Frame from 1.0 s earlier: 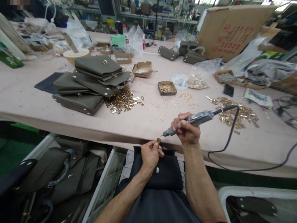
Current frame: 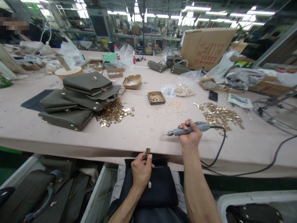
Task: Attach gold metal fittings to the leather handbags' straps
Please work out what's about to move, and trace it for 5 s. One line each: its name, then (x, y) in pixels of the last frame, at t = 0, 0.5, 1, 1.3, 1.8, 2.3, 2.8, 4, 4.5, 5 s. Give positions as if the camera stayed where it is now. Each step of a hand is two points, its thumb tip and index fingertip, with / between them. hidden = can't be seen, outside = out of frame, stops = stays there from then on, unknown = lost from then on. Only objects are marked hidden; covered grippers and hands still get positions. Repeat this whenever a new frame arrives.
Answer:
grey electric screwdriver: (188, 129) (179, 121) (176, 122) (176, 122) (177, 122) (178, 122) (178, 123) (178, 123) (182, 135) (172, 147)
right hand: (190, 122)/(191, 123) (179, 113)/(181, 115) (177, 114)/(179, 117) (176, 113)/(178, 116) (177, 113)/(179, 116) (177, 115)/(180, 117) (177, 115)/(180, 117) (178, 115)/(180, 117) (179, 127)/(183, 127) (165, 141)/(169, 139)

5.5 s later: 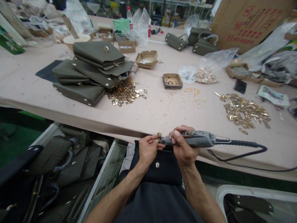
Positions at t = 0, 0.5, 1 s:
grey electric screwdriver: (190, 139) (173, 139) (169, 141)
right hand: (175, 133)/(179, 131) (153, 142)/(154, 138) (149, 147)/(151, 141)

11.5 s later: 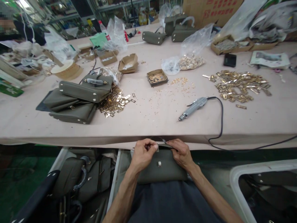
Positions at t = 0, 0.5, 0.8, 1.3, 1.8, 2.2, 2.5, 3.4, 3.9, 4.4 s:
olive leather handbag: (160, 166) (159, 168) (158, 167) (159, 167) (157, 168) (156, 168) (154, 167) hidden hidden (164, 157)
gold metal fitting: (241, 107) (241, 107) (241, 107) (241, 107) (241, 107) (241, 107) (241, 107) (241, 107) (240, 106) (233, 108)
left hand: (157, 146)/(158, 148) (147, 144)/(148, 147) (142, 140)/(143, 143) (155, 147)/(154, 151) (153, 147)/(153, 151) (137, 138)/(136, 139) (132, 147)/(132, 149) unknown
right hand: (173, 147)/(166, 144) (173, 149)/(164, 147) (174, 150)/(165, 147) (164, 150)/(160, 147) (158, 148)/(155, 151) (159, 148)/(157, 150) (158, 149)/(156, 149) (230, 110)/(227, 105) (242, 109)/(239, 107) (236, 108)/(236, 110)

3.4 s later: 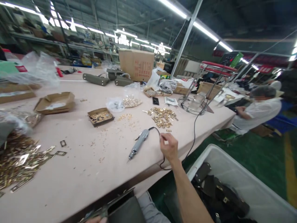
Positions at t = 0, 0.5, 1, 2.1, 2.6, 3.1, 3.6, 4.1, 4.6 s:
gold metal fitting: (168, 131) (168, 132) (164, 136) outside outside outside outside outside (106, 222)
right hand: (162, 138)/(160, 135) (170, 133)/(168, 132) (165, 135)/(166, 136) (110, 218)/outside (104, 222)/outside outside outside outside outside

